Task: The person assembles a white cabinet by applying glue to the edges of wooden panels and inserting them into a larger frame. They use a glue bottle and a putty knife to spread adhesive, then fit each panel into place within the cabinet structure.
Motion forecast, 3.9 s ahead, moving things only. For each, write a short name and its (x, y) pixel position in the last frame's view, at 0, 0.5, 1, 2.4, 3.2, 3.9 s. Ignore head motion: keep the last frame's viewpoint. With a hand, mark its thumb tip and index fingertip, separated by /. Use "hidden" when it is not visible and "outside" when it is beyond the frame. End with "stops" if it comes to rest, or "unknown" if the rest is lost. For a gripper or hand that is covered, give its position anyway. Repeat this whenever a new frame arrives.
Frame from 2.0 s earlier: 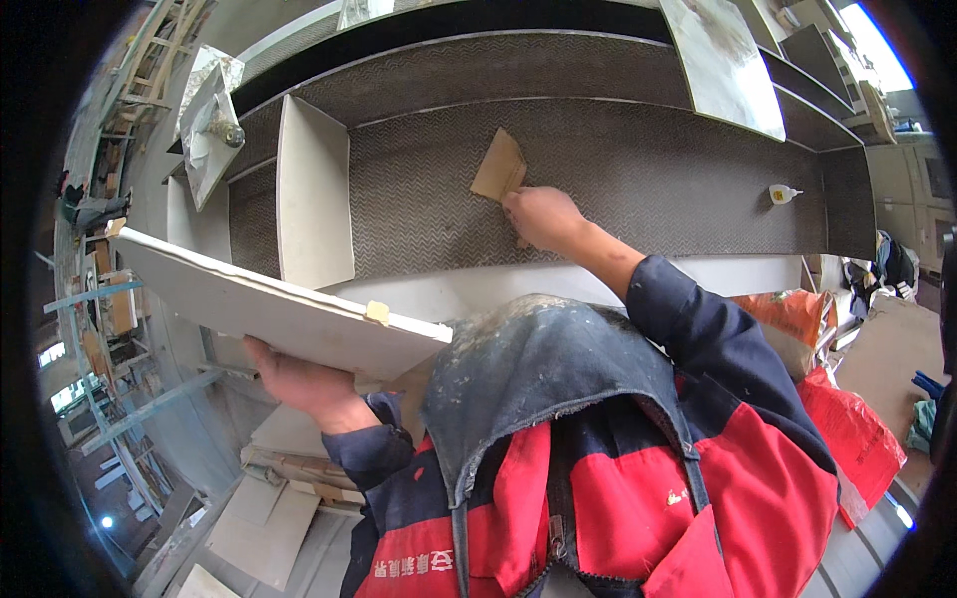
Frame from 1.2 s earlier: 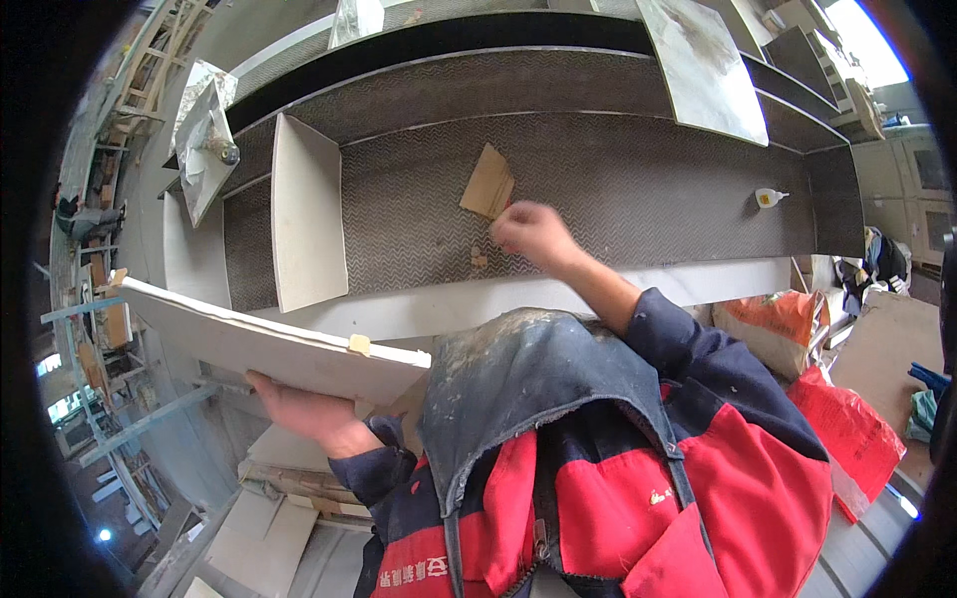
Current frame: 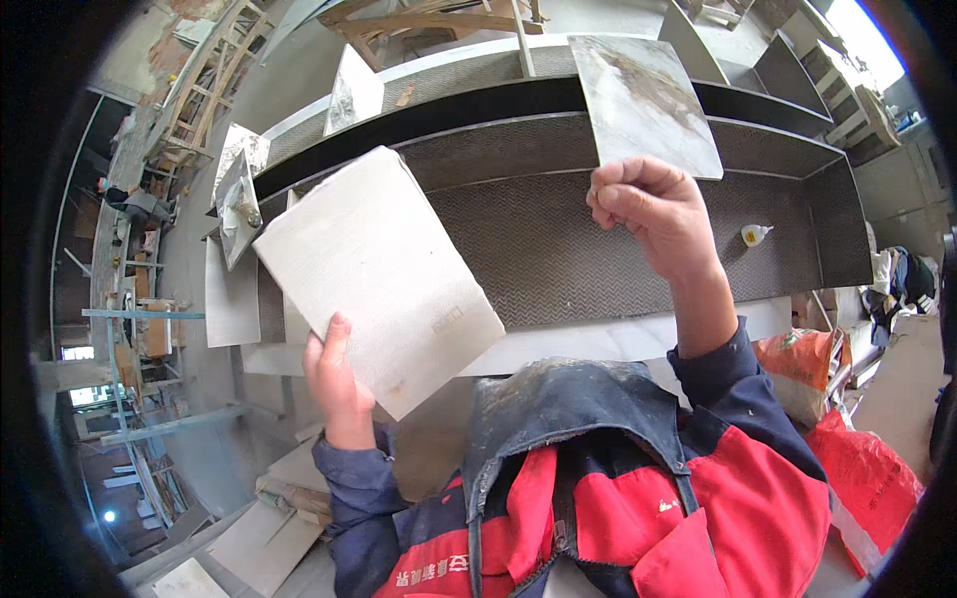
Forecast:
marble-faced white panel with glued edges: (380, 277) (477, 265) (495, 247) (501, 237) (504, 236) (505, 230)
tiny cardboard shim: (594, 190) (696, 250) (709, 248) (701, 239) (700, 238) (633, 170)
left hand: (339, 317)/(342, 302) (462, 263)/(458, 258) (483, 238)/(480, 235) (493, 229)/(488, 226) (493, 226)/(489, 225) (498, 222)/(490, 225)
right hand: (609, 192)/(597, 179) (703, 254)/(698, 245) (714, 251)/(710, 245) (708, 241)/(704, 236) (707, 241)/(703, 237) (638, 173)/(640, 172)

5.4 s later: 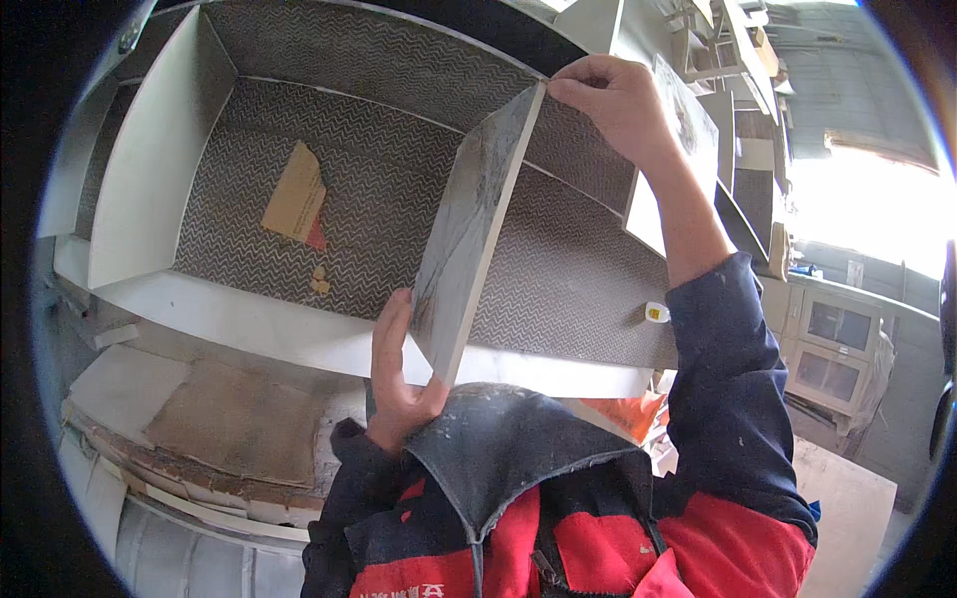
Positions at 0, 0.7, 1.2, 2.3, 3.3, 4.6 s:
left hand: (437, 357)/(404, 302) (455, 319)/(442, 290) (456, 318)/(443, 286) (453, 322)/(438, 289) (452, 320)/(436, 288) (475, 327)/(444, 288)
right hand: (552, 88)/(556, 83) (557, 86)/(562, 79) (558, 85)/(560, 77) (549, 78)/(551, 72) (555, 64)/(547, 62) (553, 78)/(557, 69)

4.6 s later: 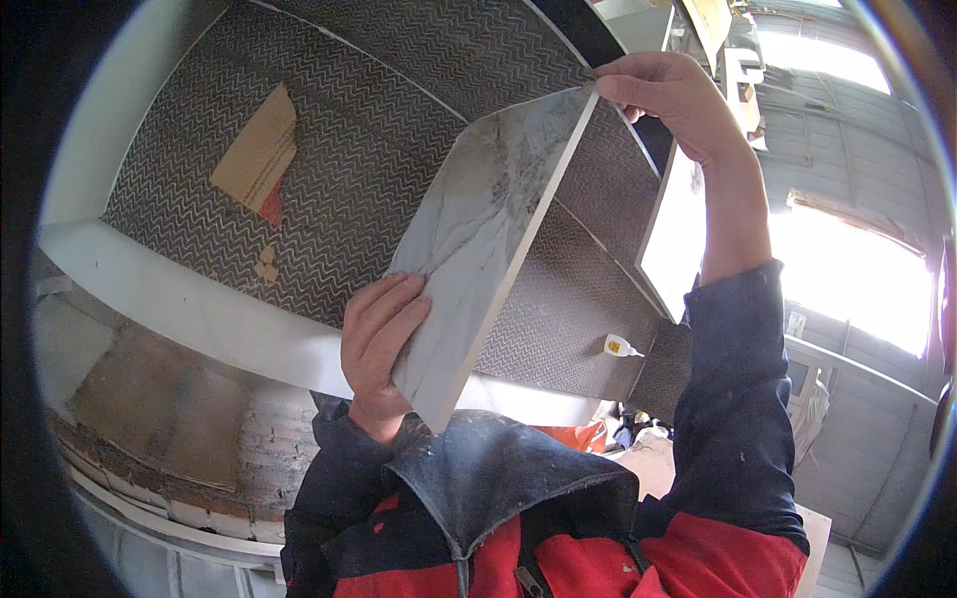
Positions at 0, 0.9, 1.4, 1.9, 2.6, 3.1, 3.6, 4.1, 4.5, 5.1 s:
marble-faced white panel with glued edges: (481, 247) (484, 243) (487, 221) (490, 226) (490, 226) (490, 226) (490, 226) (490, 226) (482, 224) (477, 224)
white panel with brown-veined marble face: (676, 224) (676, 224) (676, 224) (676, 224) (683, 223) (672, 466) (590, 321) (554, 289) stops
left hand: (452, 350)/(425, 299) (446, 340)/(424, 293) (431, 339)/(412, 286) (474, 483)/(478, 429) (635, 221)/(622, 180) (653, 485)/(671, 473) (572, 400)/(544, 201) (477, 327)/(468, 196) (467, 313)/(462, 196) (493, 251)/(458, 191)
right hand: (598, 88)/(598, 80) (598, 85)/(594, 80) (578, 82)/(572, 76) (695, 123)/(680, 118) (672, 427)/(666, 419) (678, 450)/(727, 418) (609, 347)/(613, 341) (573, 309)/(580, 304) stops

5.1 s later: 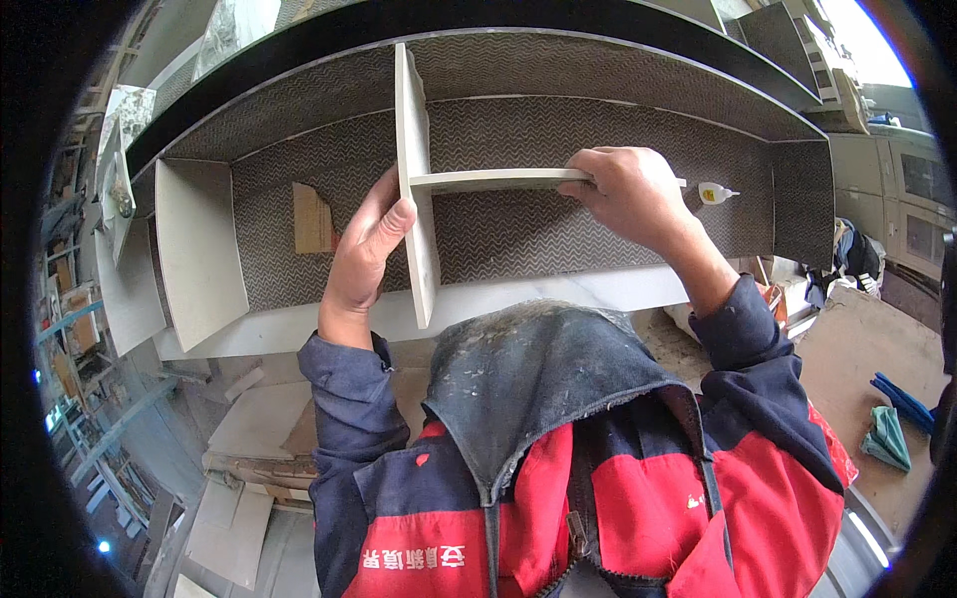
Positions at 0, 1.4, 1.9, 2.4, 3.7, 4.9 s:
small white glue bottle with yellow label: (713, 193) (732, 168) (485, 46) (465, 40) (460, 36) (677, 192)
left hand: (408, 200)/(409, 166) (396, 184)/(406, 176) (421, 180)/(417, 166) (421, 182)/(414, 166) (420, 181)/(414, 166) (380, 180)/(389, 172)
right hand: (570, 186)/(580, 178) (722, 161)/(728, 155) (485, 61)/(495, 40) (461, 53)/(474, 32) (455, 48)/(471, 31) (650, 201)/(643, 173)

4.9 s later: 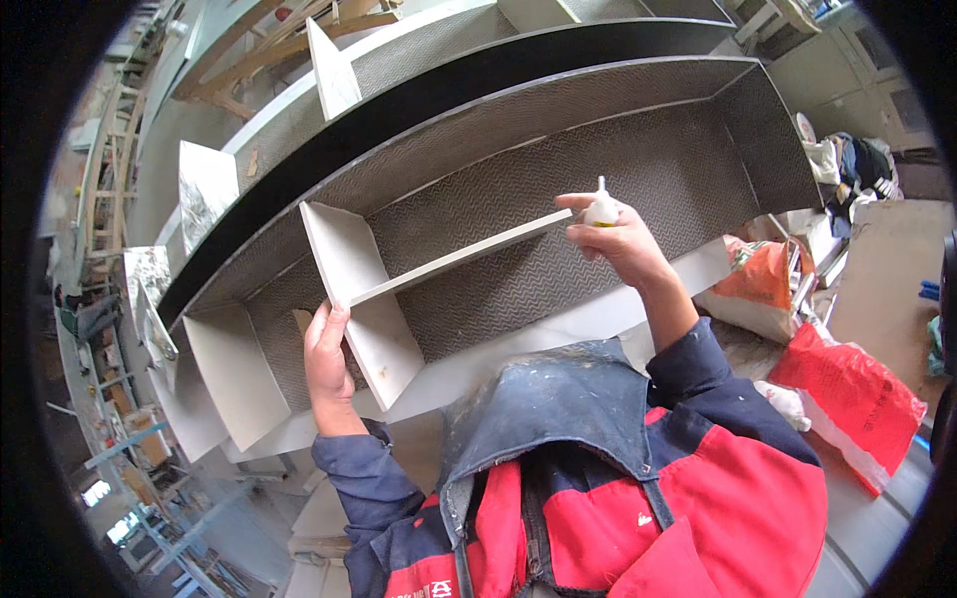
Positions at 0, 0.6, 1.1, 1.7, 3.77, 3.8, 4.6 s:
white panel with brown-veined marble face: (467, 256) (525, 268) (509, 282) (556, 218) (588, 175) (593, 174) (518, 326)
small white glue bottle with yellow label: (601, 209) (631, 247) (695, 223) (723, 201) (705, 162) (708, 163) (720, 172)
left hand: (338, 302)/(350, 289) (519, 289)/(509, 289) (530, 290)/(508, 277) (582, 213)/(568, 201) (614, 186)/(581, 189) (612, 185)/(580, 188) (496, 476)/(475, 432)
right hand: (569, 233)/(560, 207) (607, 264)/(600, 251) (680, 242)/(674, 232) (704, 207)/(699, 202) (695, 169)/(708, 142) (695, 171)/(708, 142) (783, 175)/(785, 151)

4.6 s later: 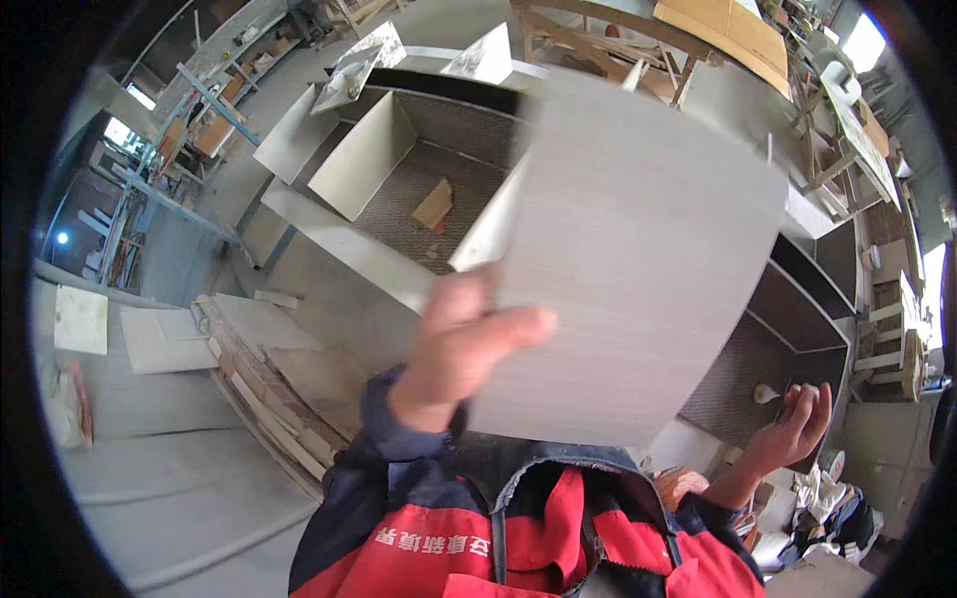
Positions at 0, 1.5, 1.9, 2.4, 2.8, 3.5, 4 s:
white panel with brown-veined marble face: (628, 262) (214, 239) (222, 210) (228, 205) (234, 200) (249, 173) (254, 173)
adhesive-covered putty knife: (347, 78) (359, 81) (338, 69) (334, 89) (336, 87) (281, 106) (268, 127)
left hand: (535, 312)/(544, 289) (193, 243)/(212, 230) (199, 212)/(220, 208) (203, 209)/(223, 202) (205, 207)/(225, 199) (226, 183)/(236, 180) (230, 181)/(245, 176)
right hand: (806, 398)/(820, 386) (368, 93)/(389, 74) (334, 75)/(344, 65) (341, 96)/(348, 87) (341, 89)/(350, 84) (261, 103)/(265, 101) (255, 118)/(252, 111)

